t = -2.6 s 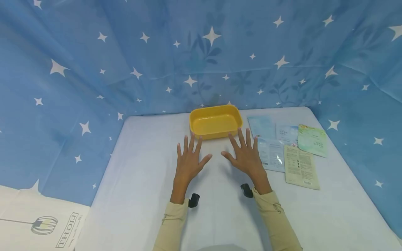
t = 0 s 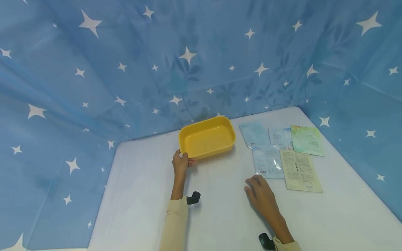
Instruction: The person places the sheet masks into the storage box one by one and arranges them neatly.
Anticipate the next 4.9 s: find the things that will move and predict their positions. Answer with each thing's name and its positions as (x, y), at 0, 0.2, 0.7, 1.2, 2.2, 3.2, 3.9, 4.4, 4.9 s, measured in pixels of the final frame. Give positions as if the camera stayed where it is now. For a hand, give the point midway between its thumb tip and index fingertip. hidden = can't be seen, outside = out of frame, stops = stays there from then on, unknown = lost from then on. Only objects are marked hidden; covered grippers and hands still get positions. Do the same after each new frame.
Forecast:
yellow plastic storage box: (207, 138) (208, 145) (213, 160) (214, 163) stops
left hand: (187, 152) (187, 158) (189, 173) (191, 175) (195, 172) stops
right hand: (249, 186) (249, 185) (253, 181) (269, 176) (311, 153) (317, 152) (323, 152) (325, 153) (327, 152)

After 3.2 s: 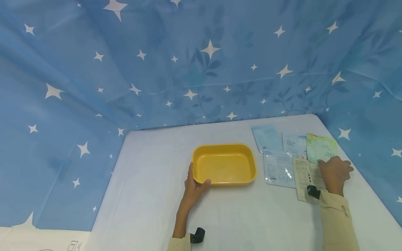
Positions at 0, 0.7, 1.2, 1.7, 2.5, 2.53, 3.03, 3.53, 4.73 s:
green floral sheet mask packet: (323, 149) (323, 149) (324, 149) (325, 149) (330, 152) (331, 152) (329, 150) hidden (231, 159)
right hand: (334, 164) (340, 164) (342, 166) (344, 165) (348, 167) (349, 166) (354, 159) unknown

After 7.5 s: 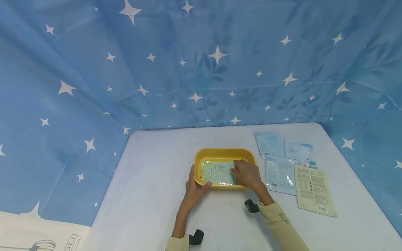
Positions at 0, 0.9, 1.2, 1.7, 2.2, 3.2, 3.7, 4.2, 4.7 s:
right hand: (237, 171) (235, 165) (234, 166) (234, 166) (240, 159) (315, 171) (330, 188) stops

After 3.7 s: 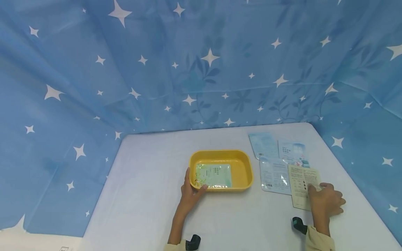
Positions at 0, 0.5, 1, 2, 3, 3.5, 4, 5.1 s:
cream sheet mask packet with printed text: (306, 187) (307, 188) (308, 188) (310, 191) (309, 178) (281, 170) (250, 168) (223, 173)
right hand: (324, 186) (323, 186) (323, 185) (328, 187) (327, 176) (299, 167) (266, 161) (237, 158)

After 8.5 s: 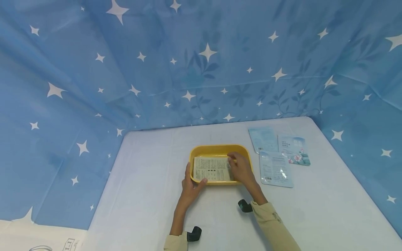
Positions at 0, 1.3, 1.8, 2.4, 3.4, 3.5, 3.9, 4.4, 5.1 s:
left hand: (200, 171) (200, 171) (200, 171) (200, 171) (188, 175) (188, 176) (189, 179) stops
right hand: (231, 157) (254, 155) (301, 175) (296, 179) stops

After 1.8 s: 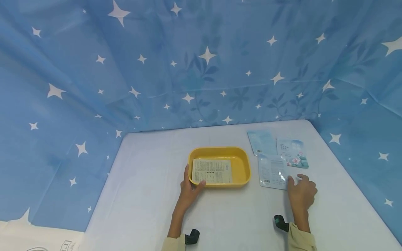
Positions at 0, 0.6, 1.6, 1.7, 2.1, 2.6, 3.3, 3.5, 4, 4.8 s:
left hand: (199, 173) (199, 173) (187, 176) (187, 177) (188, 181) (189, 182) (189, 182) (189, 182) (189, 181) (191, 176)
right hand: (300, 177) (294, 181) (292, 182) (292, 182) (291, 182) (292, 182) (291, 182) (292, 182) (295, 180) (298, 175)

